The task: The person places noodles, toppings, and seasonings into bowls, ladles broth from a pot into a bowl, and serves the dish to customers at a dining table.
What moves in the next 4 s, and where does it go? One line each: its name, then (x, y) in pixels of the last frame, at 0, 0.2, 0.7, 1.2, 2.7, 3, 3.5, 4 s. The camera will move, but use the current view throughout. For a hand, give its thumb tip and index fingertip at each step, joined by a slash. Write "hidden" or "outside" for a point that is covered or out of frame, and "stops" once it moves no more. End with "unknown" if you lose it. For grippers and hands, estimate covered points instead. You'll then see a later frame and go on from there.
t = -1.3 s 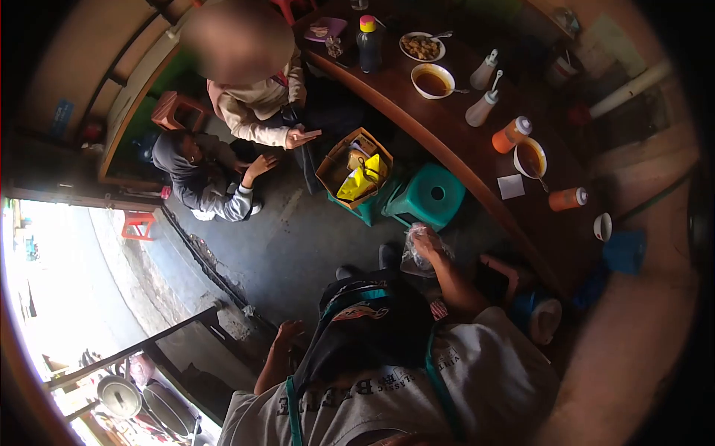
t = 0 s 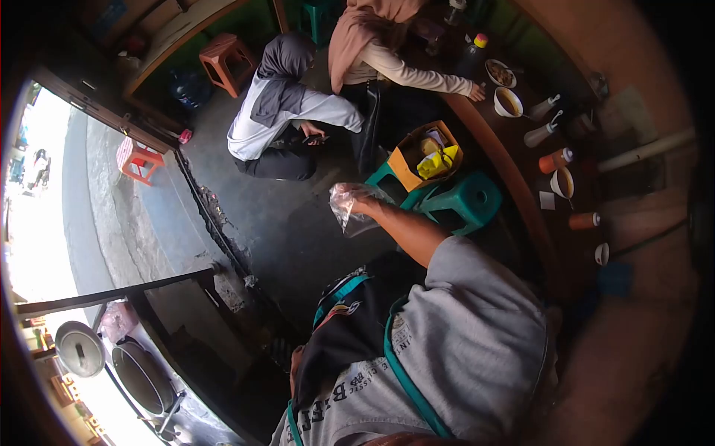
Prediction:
round metal pot lid: (79, 349) (79, 349) (79, 349) (79, 349) (140, 386) (145, 411) stops
left hand: (301, 331)/(304, 336) (252, 310)/(256, 311) (152, 236)/(159, 240) (176, 359)/(185, 358) outside outside stops
right hand: (342, 202)/(346, 201) (356, 237)/(359, 235) (235, 165)/(238, 170) (93, 343)/(94, 344) (128, 396)/(127, 395) (183, 444)/(181, 443) outside outside

